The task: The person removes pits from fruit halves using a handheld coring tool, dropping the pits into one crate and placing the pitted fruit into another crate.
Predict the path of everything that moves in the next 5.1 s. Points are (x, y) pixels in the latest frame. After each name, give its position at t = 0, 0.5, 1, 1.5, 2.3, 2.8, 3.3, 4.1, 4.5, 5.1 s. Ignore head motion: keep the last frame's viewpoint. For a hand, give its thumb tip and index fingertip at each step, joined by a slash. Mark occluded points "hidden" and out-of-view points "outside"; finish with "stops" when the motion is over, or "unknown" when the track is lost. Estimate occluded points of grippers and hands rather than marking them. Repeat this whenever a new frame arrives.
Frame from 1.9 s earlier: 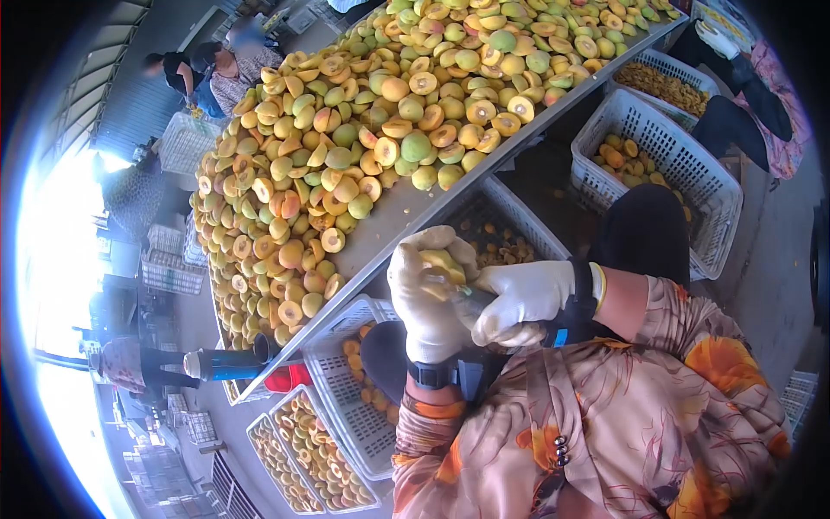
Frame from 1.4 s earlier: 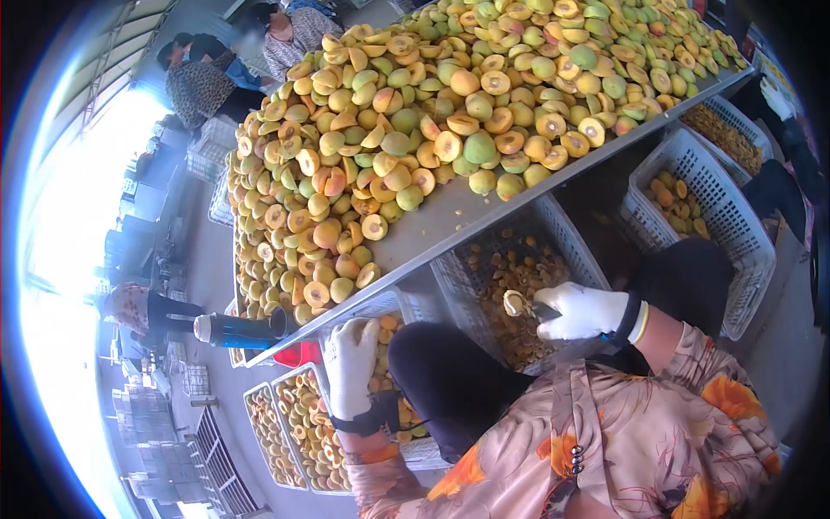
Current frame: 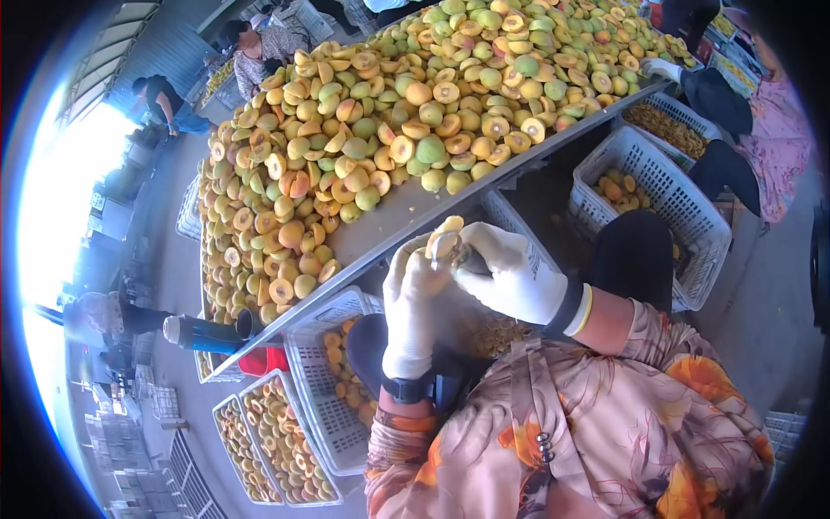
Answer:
metal coring tool with dark handle: (469, 261) (494, 278) (457, 307) (455, 310) (460, 286) (458, 283) (455, 282) (456, 278) (447, 288) (482, 280)
yellow peach half: (440, 247) (440, 276) (420, 284) (429, 282) (432, 249) (430, 247) (431, 248) (431, 245) (420, 253) hidden
peach pit: (450, 227) (473, 251) hidden hidden hidden hidden hidden hidden hidden hidden
left hand: (423, 258)/(430, 234) (411, 254)/(431, 242) (385, 274)/(409, 258) (394, 270)/(412, 259) (398, 237)/(421, 228) (395, 231)/(424, 226) (391, 234)/(425, 226) (405, 228)/(437, 233) (392, 230)/(439, 233) (305, 299)/(300, 298)
right hand: (459, 268)/(461, 247) (476, 309)/(483, 276) (460, 330)/(465, 305) (450, 332)/(451, 308) (452, 309)/(446, 286) (453, 303)/(446, 287) (452, 299)/(445, 284) (458, 309)/(468, 306) (445, 326)/(452, 322) (495, 291)/(500, 280)

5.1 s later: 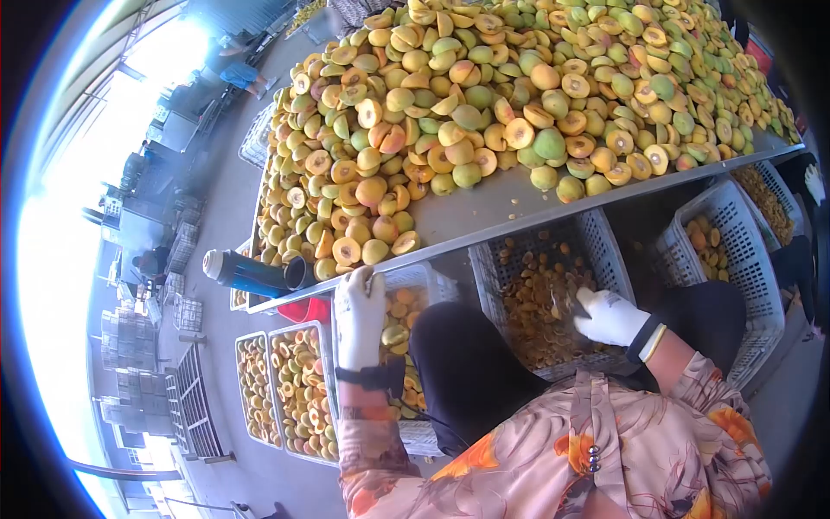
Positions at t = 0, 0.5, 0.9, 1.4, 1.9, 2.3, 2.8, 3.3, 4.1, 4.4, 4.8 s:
metal coring tool with dark handle: (571, 306) (563, 311) (554, 301) (553, 349) (560, 358) (560, 344) (571, 333) (566, 329) (577, 327) (593, 327) (574, 317)
yellow peach half: (406, 243) (419, 229) (464, 242) (541, 326) (545, 314) (533, 309) (556, 301) (567, 299) (584, 288) (505, 269) hidden
left hand: (378, 276)/(370, 272) (427, 233)/(409, 234) (463, 240)/(468, 217) (517, 316)/(527, 279) (529, 306)/(537, 276) (531, 298)/(544, 275) (533, 286)/(552, 261) (531, 289)/(554, 258) (560, 255)/(588, 257) (474, 239)/(501, 231) (376, 273)/(363, 268)
right hand: (581, 324)/(588, 312) (570, 326)/(575, 310) (550, 325)/(557, 302) (535, 365)/(539, 346) (540, 386)/(539, 367) (552, 367)/(543, 349) (554, 364)/(540, 333) (553, 352)/(547, 310) (574, 361)/(570, 355) (595, 371)/(596, 368) (582, 329)/(585, 315)

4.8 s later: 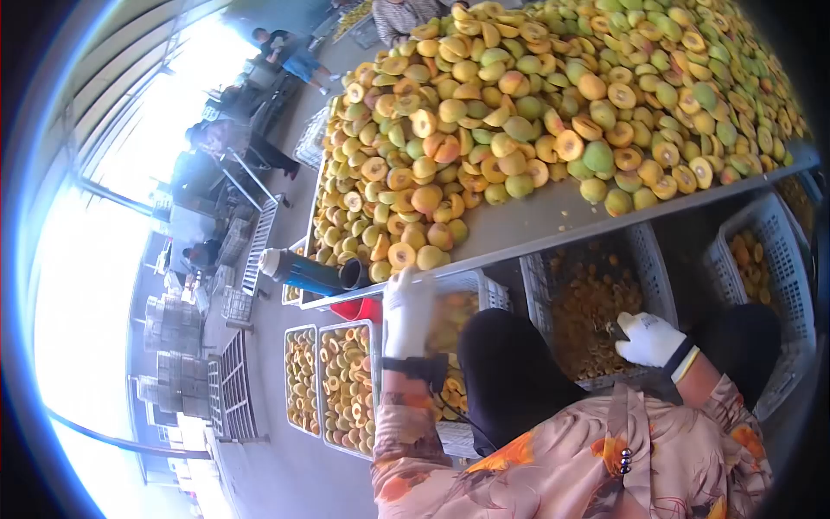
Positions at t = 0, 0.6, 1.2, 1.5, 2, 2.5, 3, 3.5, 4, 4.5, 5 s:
metal coring tool with dark handle: (615, 331) (599, 314) (598, 361) (587, 362) (586, 355) (620, 366) (616, 338) (566, 328) (608, 362) (624, 360) (624, 361)
yellow peach half: (402, 256) (461, 259) (581, 348) (575, 331) (589, 326) (555, 308) hidden hidden hidden hidden hidden
yellow peach half: hidden hidden hidden hidden hidden hidden (401, 256) (494, 282) (603, 342) (627, 346) (625, 332)
peach pit: hidden hidden (587, 353) (593, 349) (602, 344) (610, 339) hidden hidden hidden hidden hidden
left hand: (429, 278)/(417, 273) (453, 269)/(461, 236) (569, 369)/(580, 303) (551, 327)/(569, 299) (570, 306)/(590, 291) (537, 279)/(563, 269) (406, 257)/(390, 245) (487, 275)/(498, 249) (575, 338)/(599, 308) (629, 328)/(629, 311) (625, 311)/(625, 301)
right hand: (622, 343)/(626, 329) (592, 338)/(600, 320) (590, 376)/(601, 348) (575, 381)/(590, 361) (581, 383)/(577, 358) (619, 407)/(625, 402) (620, 351)/(626, 340) (564, 348)/(571, 326) (601, 378)/(615, 361) (618, 395)/(619, 363) (608, 393)/(619, 391)

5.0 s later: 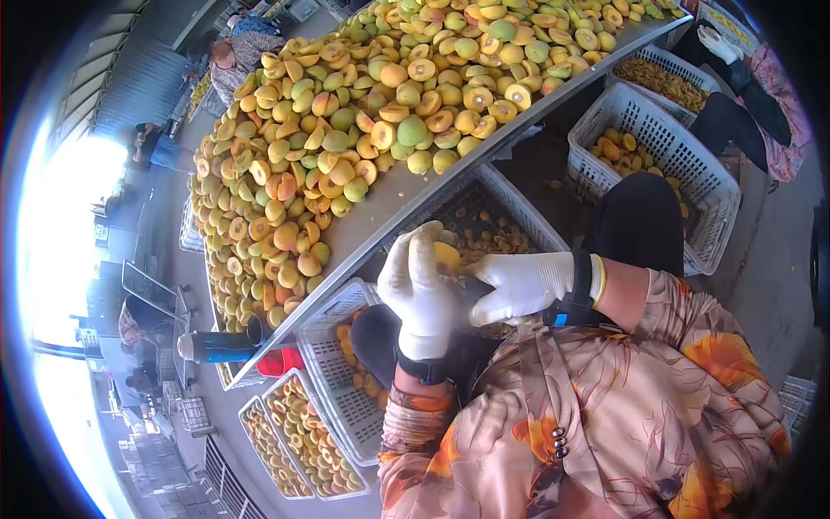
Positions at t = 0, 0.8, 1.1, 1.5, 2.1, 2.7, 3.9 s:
metal coring tool with dark handle: (472, 285) (497, 262) (483, 265) (414, 267) (458, 305) (460, 299) (415, 261)
yellow peach half: hidden hidden (302, 259) (337, 264) (422, 282) (424, 266) hidden
peach pit: hidden hidden hidden (334, 262) (374, 273) (431, 289) hidden
left hand: (422, 237)/(438, 232) (315, 313)/(306, 311) (317, 261)/(297, 257) (312, 258)/(328, 242) (387, 274)/(397, 250) (385, 255)/(411, 234) (342, 277)/(343, 228)
right hand: (472, 320)/(486, 315) (504, 271)/(509, 261) (485, 274)/(491, 262) (418, 290)/(416, 264) (456, 327)/(447, 307) (480, 339)/(486, 331) (421, 281)/(421, 258)

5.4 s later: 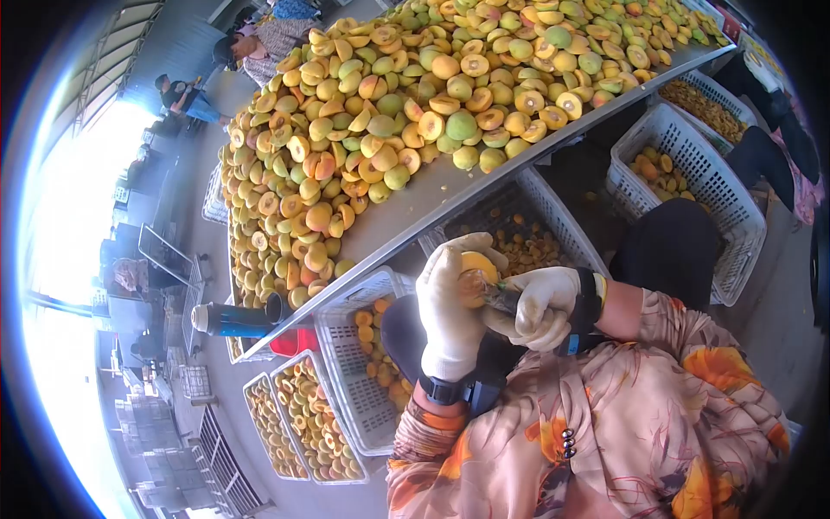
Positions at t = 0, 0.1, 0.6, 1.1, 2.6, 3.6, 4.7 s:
metal coring tool with dark handle: (502, 298) (491, 312) (510, 255) (535, 263) (514, 295) (529, 282) (489, 285)
yellow peach half: (476, 272) (445, 275) hidden hidden hidden hidden hidden
yellow peach half: hidden hidden hidden (317, 213) (485, 262) hidden hidden
peach pit: (472, 284) (461, 309) (493, 246) (521, 260) hidden hidden hidden
left hand: (441, 251)/(481, 243) (414, 255)/(458, 250) (334, 288)/(318, 281) (329, 215)/(319, 214) (453, 246)/(474, 232) (329, 317)/(313, 313) (439, 274)/(443, 232)
right hand: (525, 328)/(534, 325) (514, 345)/(521, 339) (511, 266)/(518, 256) (541, 270)/(545, 263) (519, 333)/(530, 330) (543, 291)/(545, 281) (483, 299)/(488, 277)

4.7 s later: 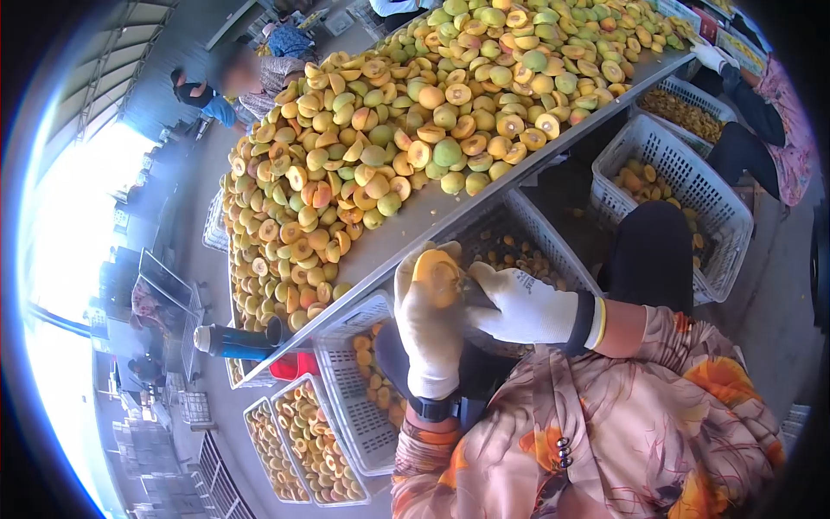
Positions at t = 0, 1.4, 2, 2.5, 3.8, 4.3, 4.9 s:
metal coring tool with dark handle: (472, 293) (484, 295) (505, 281) (475, 270) (480, 303) (481, 304) (494, 286)
yellow peach half: (437, 276) (393, 298) hidden hidden hidden hidden hidden
yellow peach half: hidden hidden hidden (357, 266) (447, 279) (456, 271) hidden
peach pit: (442, 276) (461, 286) hidden hidden hidden hidden hidden
peach pit: hidden hidden hidden (358, 267) hidden hidden (454, 291)
left hand: (423, 281)/(427, 246) (369, 278)/(400, 278) (346, 286)/(329, 287) (341, 271)/(351, 250) (416, 264)/(444, 252) (416, 254)/(459, 244) (346, 309)/(363, 314)
right hand: (467, 306)/(471, 287) (509, 326)/(499, 328) (506, 290)/(511, 276) (479, 285)/(480, 268) (481, 328)/(464, 305) (482, 330)/(470, 316) (502, 306)/(509, 294)

